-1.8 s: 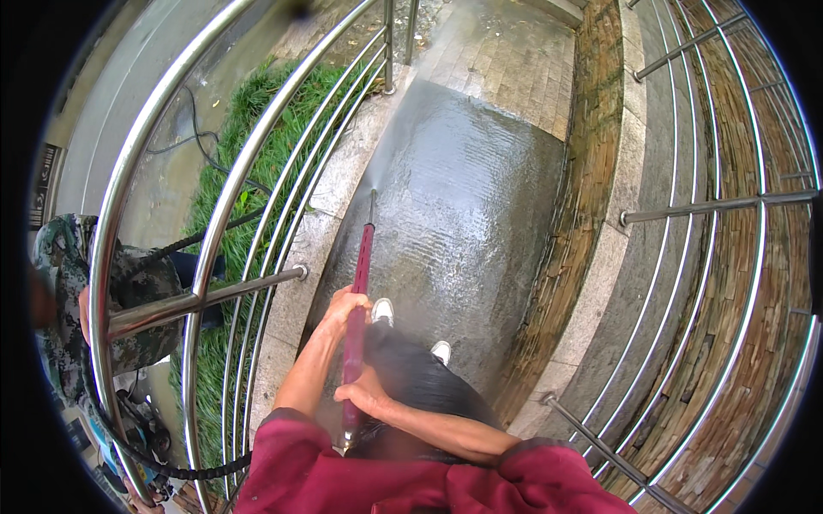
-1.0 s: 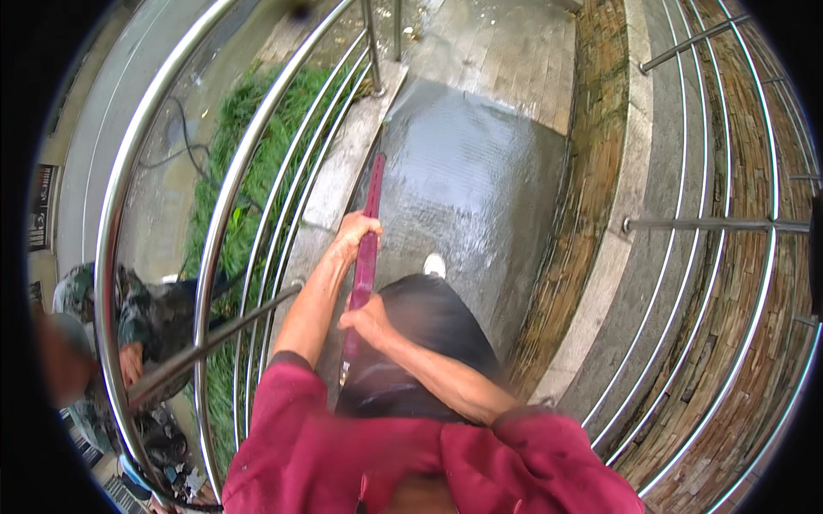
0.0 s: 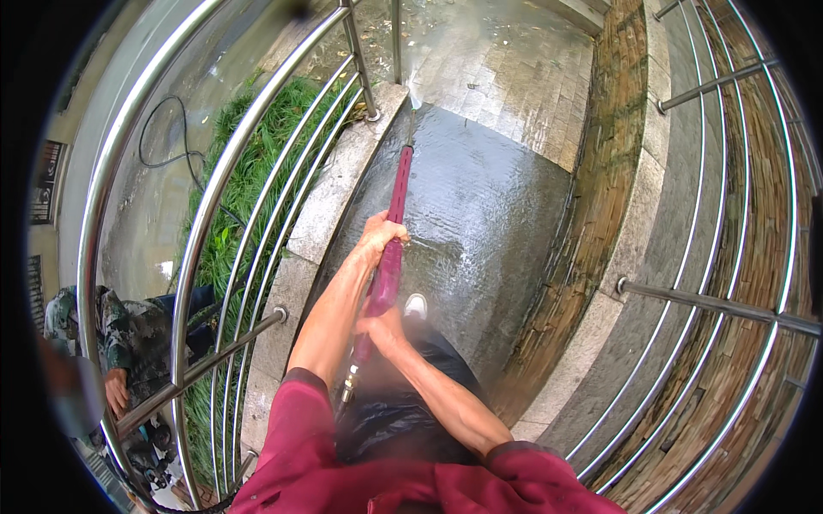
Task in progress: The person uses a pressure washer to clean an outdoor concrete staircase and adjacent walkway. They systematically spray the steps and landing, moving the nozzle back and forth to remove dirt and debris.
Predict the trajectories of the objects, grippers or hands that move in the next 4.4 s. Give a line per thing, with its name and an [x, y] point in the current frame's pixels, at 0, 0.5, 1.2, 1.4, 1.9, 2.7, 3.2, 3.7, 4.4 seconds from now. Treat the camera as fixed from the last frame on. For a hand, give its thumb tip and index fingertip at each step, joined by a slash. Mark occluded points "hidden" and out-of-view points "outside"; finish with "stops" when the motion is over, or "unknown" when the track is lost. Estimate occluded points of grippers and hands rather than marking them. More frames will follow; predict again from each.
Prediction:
maroon pressure washer gun: [392, 242] [400, 243] [312, 352] [299, 382] [339, 390] [310, 367] [319, 302] [305, 315] [369, 256]
black pressure washer hose: [212, 506] [216, 500] [198, 494] [190, 484] [208, 489] [179, 502] hidden hidden hidden
left hand: [405, 238]/[402, 223] [414, 235]/[409, 223] [324, 342]/[323, 328] [312, 367]/[313, 349] [352, 377]/[350, 366] [325, 355]/[328, 343] [338, 290]/[342, 284] [315, 317]/[326, 294] [376, 268]/[386, 241]
right hand: [354, 325]/[363, 318] [361, 322]/[371, 315] [295, 426]/[301, 408] [285, 448]/[290, 430] [314, 457]/[320, 445] [284, 433]/[292, 411] [282, 370]/[293, 349] [268, 389]/[279, 362] [322, 342]/[334, 314]

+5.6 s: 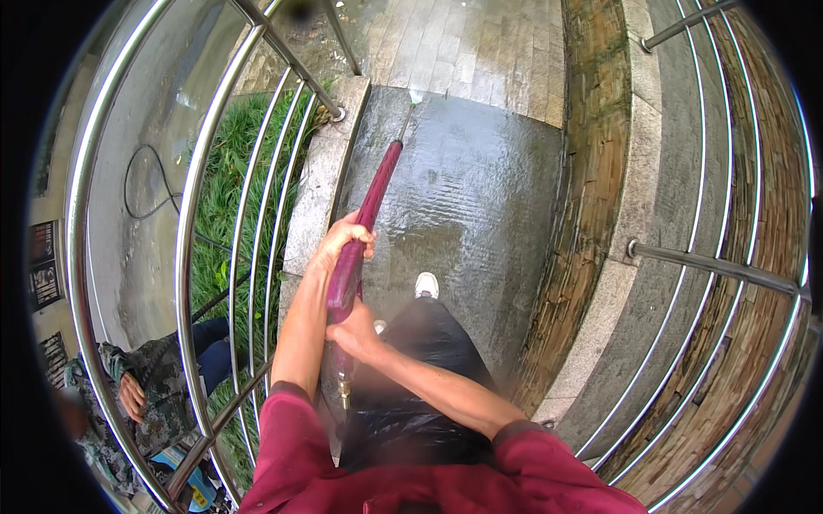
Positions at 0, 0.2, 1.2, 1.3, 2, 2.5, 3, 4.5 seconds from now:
maroon pressure washer gun: [356, 240] [349, 285] [324, 377] [324, 376] [360, 276] [368, 283] [347, 343] [372, 417]
black pressure washer hose: hidden hidden outside outside hidden hidden outside [266, 509]
left hand: [368, 241]/[374, 214] [356, 292]/[364, 262] [330, 382]/[339, 352] [329, 383]/[338, 354] [372, 273]/[380, 251] [377, 284]/[386, 257] [354, 346]/[364, 320] [378, 418]/[383, 393]
right hand: [329, 328]/[335, 303] [323, 375]/[329, 347] [309, 450]/[317, 427] [308, 448]/[315, 424] [331, 356]/[339, 329] [337, 366]/[343, 336] [319, 415]/[330, 391] [353, 474]/[357, 454]

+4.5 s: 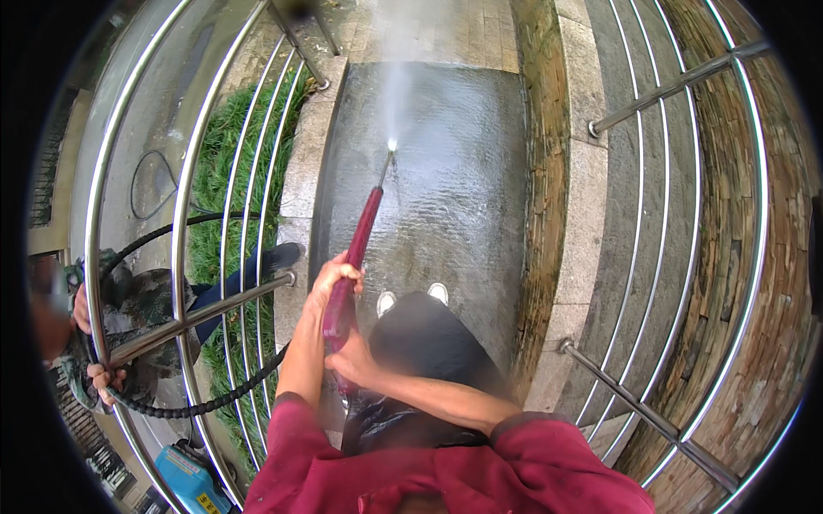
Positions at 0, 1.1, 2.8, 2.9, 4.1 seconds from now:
maroon pressure washer gun: [350, 275] [299, 300] [368, 135] [369, 132] [375, 175]
black pressure washer hose: [219, 402] [191, 386] [208, 330] [209, 329] [232, 375]
left hand: [355, 275]/[362, 253] [302, 305]/[309, 279] [379, 129]/[382, 117] [380, 125]/[383, 114] [355, 231]/[336, 216]
right hand: [328, 357]/[335, 333] [291, 384]/[295, 361] [344, 199]/[351, 182] [344, 196]/[352, 178] [352, 216]/[362, 210]

